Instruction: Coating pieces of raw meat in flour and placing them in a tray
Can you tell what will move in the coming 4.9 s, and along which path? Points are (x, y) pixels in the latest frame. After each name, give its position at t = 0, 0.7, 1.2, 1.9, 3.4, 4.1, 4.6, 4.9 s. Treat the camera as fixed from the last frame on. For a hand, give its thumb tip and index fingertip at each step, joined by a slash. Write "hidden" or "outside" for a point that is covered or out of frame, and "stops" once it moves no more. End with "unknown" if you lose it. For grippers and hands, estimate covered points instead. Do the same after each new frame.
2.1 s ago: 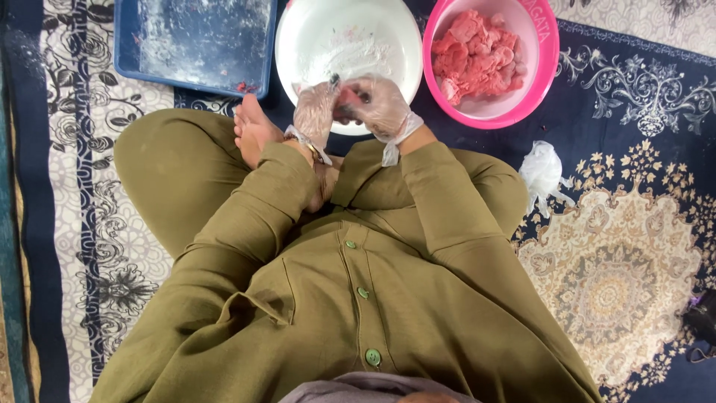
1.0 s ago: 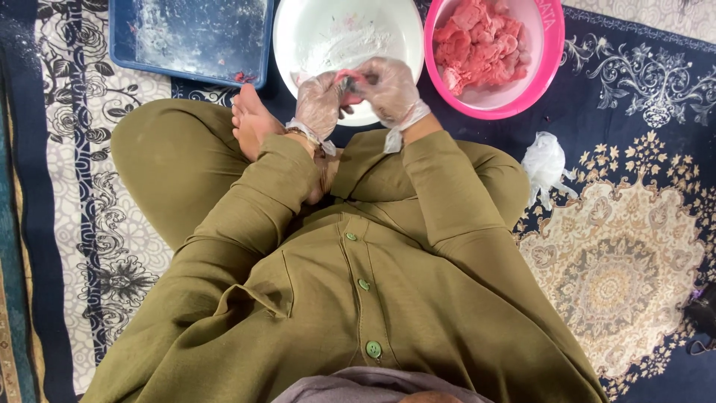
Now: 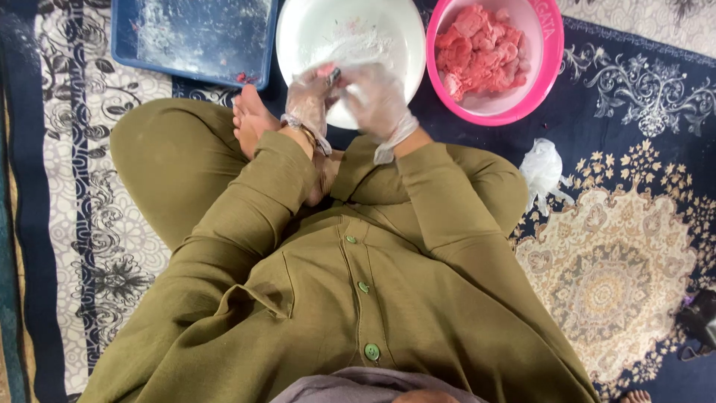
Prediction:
small pink piece of meat: (328, 73) (351, 85) (348, 76) (350, 79) (351, 87) stops
left hand: (334, 75)/(332, 68) (338, 79)/(336, 59) (350, 81)/(345, 63) (343, 64)/(318, 77) (349, 75)/(349, 75) (351, 77)/(350, 75) (355, 73)/(354, 72) (356, 74)/(354, 73)
right hand: (336, 78)/(322, 77) (341, 82)/(349, 64) (349, 80)/(358, 66) (349, 76)/(352, 77) (346, 94)/(342, 67) (348, 97)/(343, 77) stops

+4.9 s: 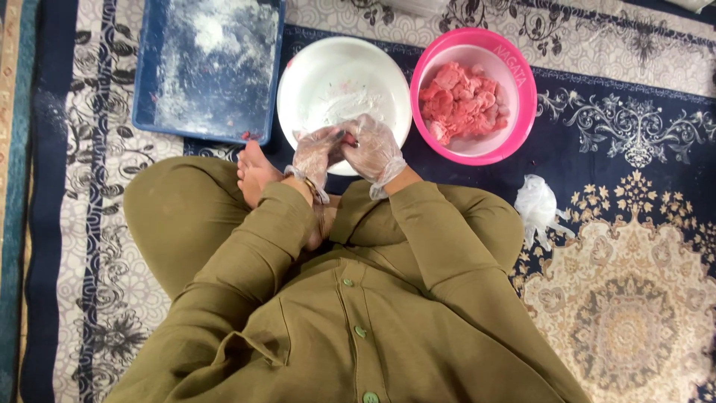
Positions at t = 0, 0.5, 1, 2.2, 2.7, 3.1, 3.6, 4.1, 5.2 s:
small pink piece of meat: (349, 139) (345, 137) (352, 137) (354, 133) (347, 132) (360, 125) (354, 131) (359, 126) (353, 128)
left hand: (349, 126)/(348, 126) (334, 130)/(333, 125) (350, 129)/(356, 127) (356, 132)/(354, 128) (341, 133)/(341, 133) (350, 131)/(354, 134) (343, 133)/(344, 139) (356, 126)/(356, 132) (351, 135)/(354, 130)
right hand: (345, 143)/(339, 130) (342, 144)/(344, 134) (344, 143)/(344, 129) (354, 128)/(348, 123) (346, 146)/(342, 117) (363, 127)/(352, 123) (357, 133)/(351, 129) (360, 130)/(355, 126) (355, 140)/(345, 128)

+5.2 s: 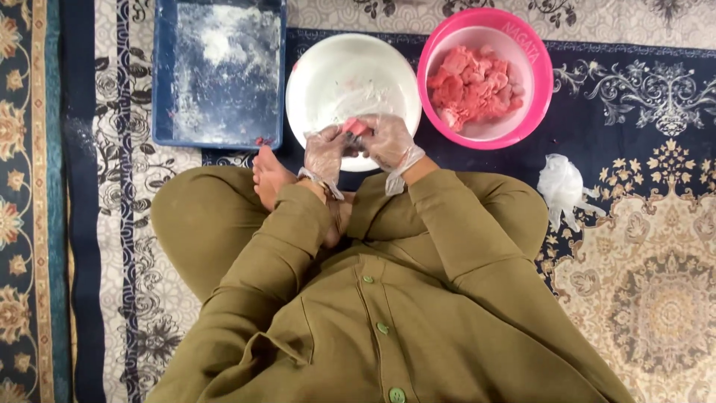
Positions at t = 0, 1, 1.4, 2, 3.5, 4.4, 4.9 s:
small pink piece of meat: (356, 127) (356, 130) (357, 128) (353, 124) (372, 123) (341, 150) hidden
left hand: (354, 133)/(357, 128) (348, 131)/(354, 130) (355, 131)/(355, 126) (348, 129)/(350, 123) (350, 125)/(364, 127) (340, 126)/(344, 134) (315, 138)/(308, 127)
right hand: (359, 138)/(348, 127) (357, 128)/(349, 118) (354, 127)/(353, 118) (357, 130)/(348, 117) (351, 126)/(354, 123) (332, 131)/(337, 99) (322, 160)/(324, 112)

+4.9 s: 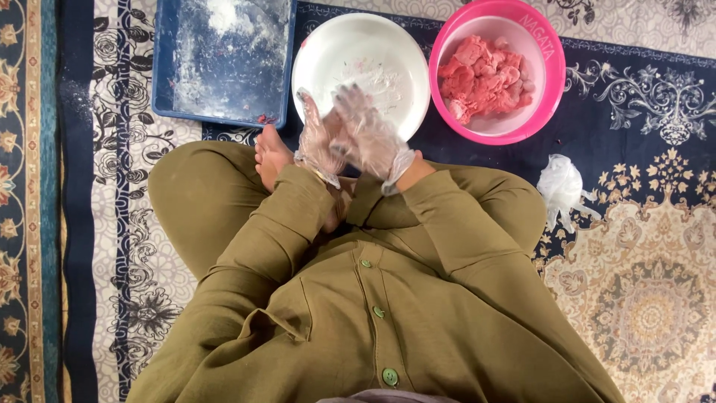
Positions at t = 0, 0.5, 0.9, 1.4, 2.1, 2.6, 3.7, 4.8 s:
small pink piece of meat: hidden hidden hidden (335, 130) (347, 117) (382, 95) hidden hidden
left hand: (320, 119)/(313, 107) (312, 161)/(319, 114) (346, 116)/(365, 129) (330, 117)/(334, 118) (335, 105)/(343, 103) (351, 100)/(364, 98) (337, 124)/(336, 126) (323, 142)/(321, 105)
right hand: (328, 143)/(332, 93) (311, 166)/(314, 106) (340, 124)/(345, 89) (355, 128)/(364, 94) (355, 107)/(352, 98) (372, 94)/(370, 93) (376, 99)/(357, 72) (330, 140)/(334, 96)

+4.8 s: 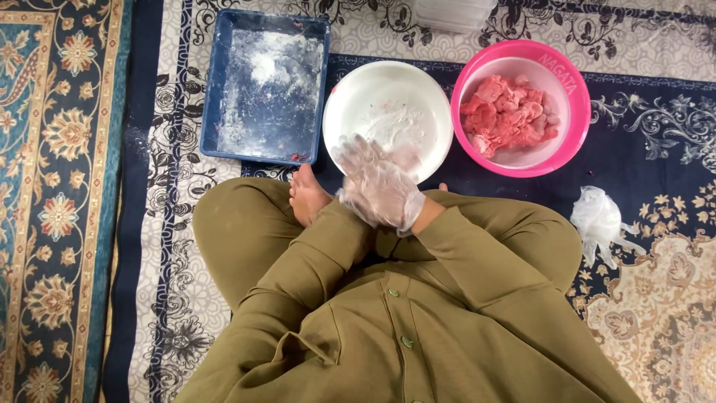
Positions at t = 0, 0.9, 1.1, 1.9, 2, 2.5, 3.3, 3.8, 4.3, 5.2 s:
small pink piece of meat: hidden hidden hidden hidden hidden hidden (382, 163) (387, 147) (387, 146) (387, 152)
left hand: (347, 178)/(346, 145) (371, 168)/(375, 145) (337, 145)/(370, 140) (355, 132)/(390, 141) (355, 129)/(391, 140) (347, 193)/(357, 143) (365, 136)/(383, 147) (381, 145)/(383, 137) (380, 144)/(380, 139) (387, 143)/(384, 140)
right hand: (354, 176)/(358, 136) (403, 177)/(390, 136) (364, 182)/(363, 134) (353, 198)/(360, 154) (344, 217)/(354, 172) (371, 189)/(372, 151) (375, 169)/(376, 160) (394, 148)/(391, 136) (388, 149)/(387, 149) (391, 145)/(383, 148)

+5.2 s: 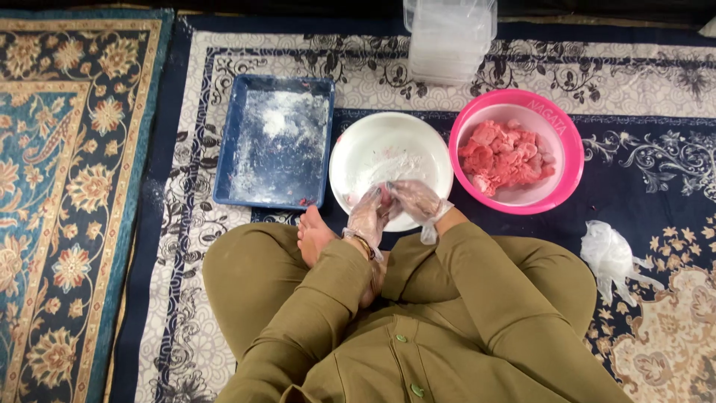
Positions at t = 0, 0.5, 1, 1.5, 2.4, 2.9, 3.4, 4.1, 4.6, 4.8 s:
small pink piece of meat: (386, 196) (370, 204) (377, 205) (405, 185) (405, 185) (385, 198) (390, 195) (387, 195) (386, 201) (385, 200)
left hand: (386, 187)/(383, 185) (365, 189)/(368, 192) (386, 196)/(376, 194) (382, 186)/(390, 188) (379, 185)/(390, 189) (381, 191)/(383, 185) stops
right hand: (389, 189)/(382, 192) (381, 219)/(384, 196) (370, 203)/(359, 193) (397, 184)/(394, 189) (395, 185)/(394, 191) (385, 194)/(384, 181) (387, 197)/(384, 185) (389, 193)/(391, 191) (389, 202)/(381, 194) (391, 197)/(387, 198)

